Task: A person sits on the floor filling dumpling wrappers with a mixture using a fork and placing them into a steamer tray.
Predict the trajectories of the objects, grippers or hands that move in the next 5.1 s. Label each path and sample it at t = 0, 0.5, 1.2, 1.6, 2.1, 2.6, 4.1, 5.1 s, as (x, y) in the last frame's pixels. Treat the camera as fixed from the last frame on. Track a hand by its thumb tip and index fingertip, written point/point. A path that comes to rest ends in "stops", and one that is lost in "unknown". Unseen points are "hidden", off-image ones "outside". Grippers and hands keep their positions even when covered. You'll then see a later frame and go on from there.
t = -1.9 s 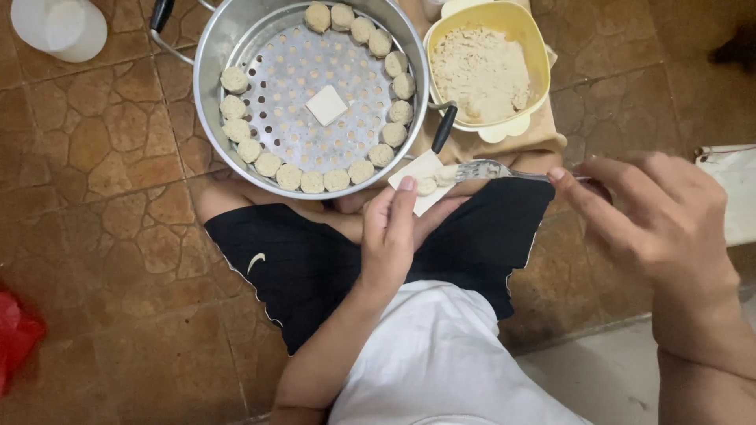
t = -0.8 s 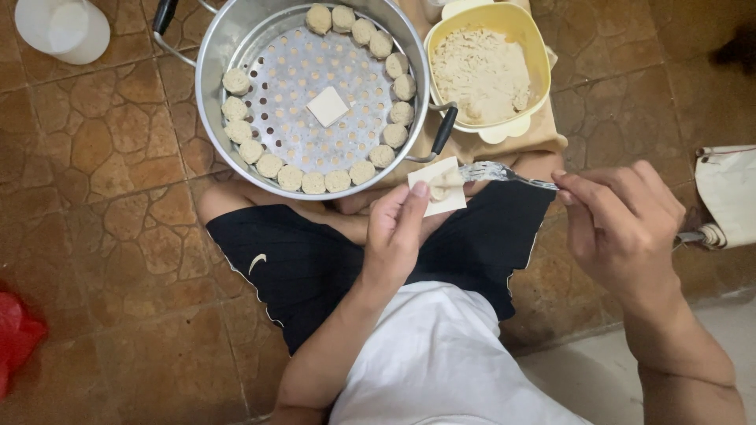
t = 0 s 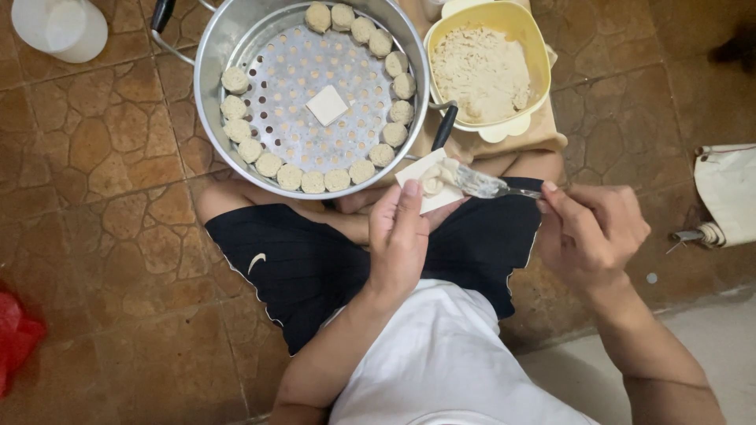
left hand: (409, 185)/(442, 170) (411, 195)/(435, 163) (403, 184)/(431, 157) (425, 201)/(446, 182) (416, 186)/(446, 167) (420, 190)/(452, 183) (407, 188)/(438, 165) (427, 188)/(451, 173)
right hand: (549, 185)/(549, 187) (543, 190)/(544, 200) (556, 190)/(543, 192) (575, 181)/(552, 178) (598, 177)/(565, 185) (577, 190)/(553, 185) (569, 187)/(544, 186) (580, 178)/(553, 179)

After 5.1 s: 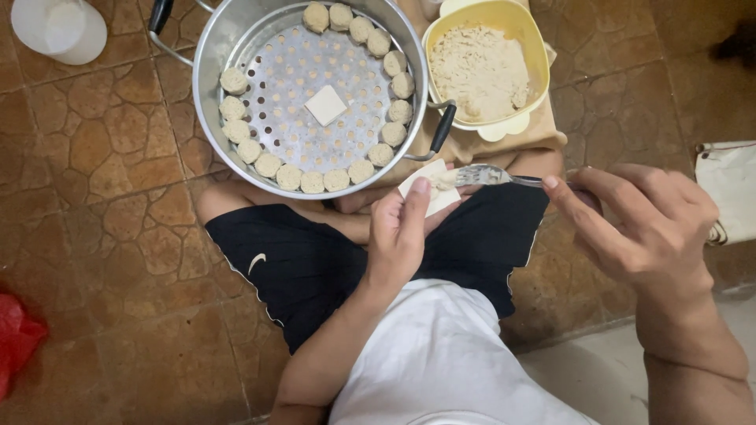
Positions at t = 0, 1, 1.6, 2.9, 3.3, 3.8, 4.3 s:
left hand: (424, 187)/(448, 172) (418, 194)/(446, 180) (414, 207)/(445, 165) (410, 183)/(443, 178) (414, 189)/(444, 176) (420, 190)/(448, 177) (403, 182)/(439, 176)
right hand: (577, 176)/(550, 177) (571, 191)/(546, 184) (571, 193)/(540, 186) (579, 178)/(547, 175) (591, 188)/(555, 174) (576, 188)/(543, 179) (567, 197)/(534, 183)

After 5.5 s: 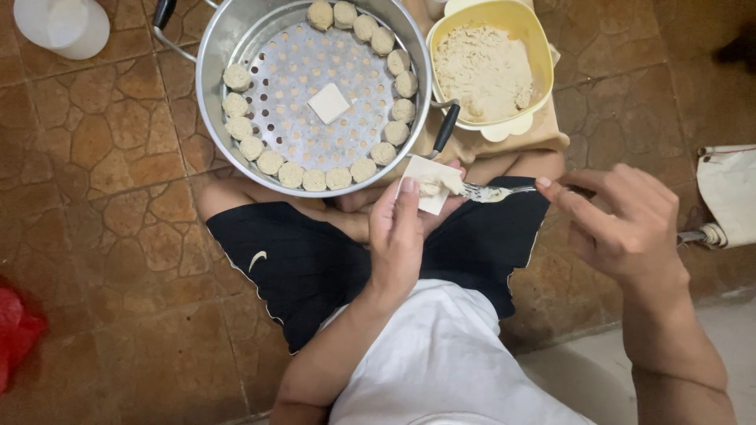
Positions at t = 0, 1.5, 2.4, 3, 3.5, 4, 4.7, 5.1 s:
metal fork: (521, 189) (522, 197) (529, 179) (536, 183) (539, 144) (539, 98) (522, 99) (518, 92)
white square wrapper with filling: (429, 185) (438, 190) (439, 183) (435, 184) (416, 172) (400, 152) (394, 128) (396, 124)
left hand: (410, 182)/(442, 164) (425, 195)/(452, 162) (423, 193)/(444, 178) (415, 186)/(446, 179) (400, 174)/(424, 148) (380, 147)/(411, 127) (379, 119)/(403, 106) (380, 114)/(404, 103)
right hand: (580, 194)/(544, 179) (582, 202)/(551, 193) (588, 186)/(564, 181) (577, 177)/(566, 175) (576, 149)/(572, 148) (557, 88)/(575, 97) (538, 93)/(555, 92) (528, 78)/(547, 82)

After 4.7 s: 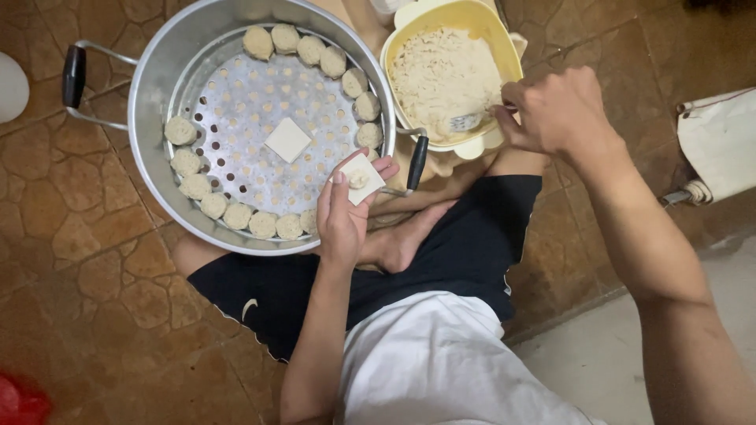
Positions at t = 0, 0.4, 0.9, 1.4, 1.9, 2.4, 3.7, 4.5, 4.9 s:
metal fork: (491, 113) (487, 110) (479, 113) (476, 111) (476, 105) (483, 99) (411, 188) (409, 221) (417, 227)
white square wrapper with filling: (359, 179) (361, 174) (359, 170) (359, 171) (358, 172) (359, 174) (360, 213) (340, 245) (342, 250)
left hand: (342, 175)/(366, 150) (342, 169)/(366, 146) (343, 165)/(367, 143) (340, 165)/(364, 141) (337, 166)/(362, 142) (339, 167)/(364, 144) (336, 211)/(357, 166) (320, 247)/(336, 199) (318, 262)/(333, 209)
right hand: (508, 107)/(526, 102) (495, 95)/(516, 98) (490, 102)/(512, 99) (490, 104)/(507, 102) (488, 98)/(502, 98) (497, 93)/(510, 95) (434, 165)/(456, 178) (422, 213)/(452, 199) (424, 199)/(474, 211)

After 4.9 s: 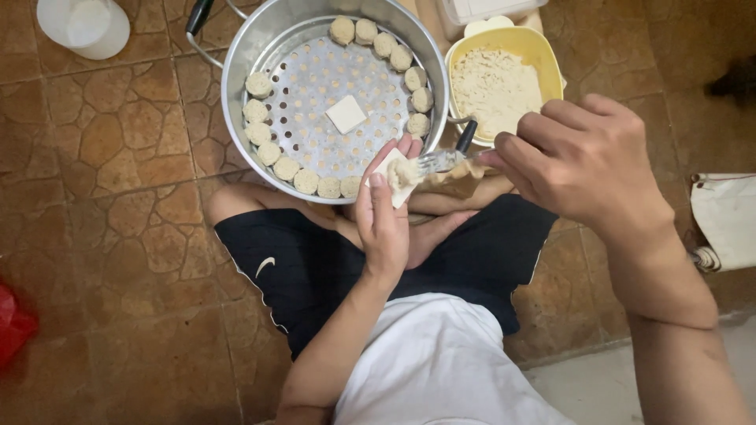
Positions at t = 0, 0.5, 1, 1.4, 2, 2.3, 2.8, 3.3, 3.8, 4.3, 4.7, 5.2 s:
metal fork: (470, 159) (476, 154) (482, 160) (486, 161) (495, 164) (490, 171) (489, 170) (493, 163) (490, 158) (492, 166) (493, 169) (497, 164)
white square wrapper with filling: (398, 177) (410, 176) (417, 174) (416, 170) (415, 172) (416, 167) (414, 175) (414, 180) (409, 177) (410, 178) (415, 179) (418, 180)
left hand: (378, 179)/(397, 142) (392, 173)/(417, 145) (399, 171)/(421, 140) (402, 178)/(427, 146) (401, 177)/(426, 150) (407, 181)/(427, 166) (406, 184)/(432, 152) (403, 187)/(422, 153) (398, 179)/(420, 147) (395, 178)/(423, 152) (408, 187)/(426, 157) (406, 185)/(427, 162)
right hand: (481, 135)/(523, 146) (515, 136)/(523, 147) (503, 145)/(506, 140) (511, 146)/(522, 152) (515, 137)/(540, 147) (526, 147)/(537, 149) (516, 144)/(538, 148) (518, 146)/(528, 146) (518, 145)/(535, 159) (529, 145)/(534, 145) (527, 147)/(537, 149) (521, 148)/(510, 136)

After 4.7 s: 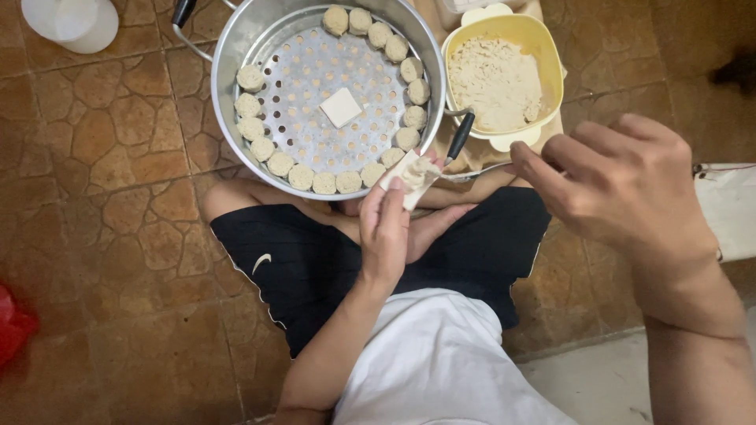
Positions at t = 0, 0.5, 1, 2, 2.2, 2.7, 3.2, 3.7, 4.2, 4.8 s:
metal fork: (489, 168) (493, 163) (483, 165) (496, 173) (493, 178) (495, 182) (505, 174) (501, 173) (491, 176) (498, 183)
left hand: (402, 187)/(421, 155) (400, 184)/(422, 160) (399, 180)/(424, 149) (408, 194)/(428, 161) (402, 182)/(436, 163) (392, 181)/(422, 156) (413, 187)/(437, 159) (408, 183)/(430, 155) (395, 181)/(418, 149) (407, 183)/(430, 156)
right hand: (525, 145)/(535, 147) (519, 146)/(507, 133) (524, 163)/(495, 152) (527, 169)/(520, 159) (525, 169)/(516, 163) (534, 164)/(519, 162) (540, 153)/(530, 144) (529, 157)/(533, 158) (539, 176)/(513, 164) (533, 174)/(516, 168)

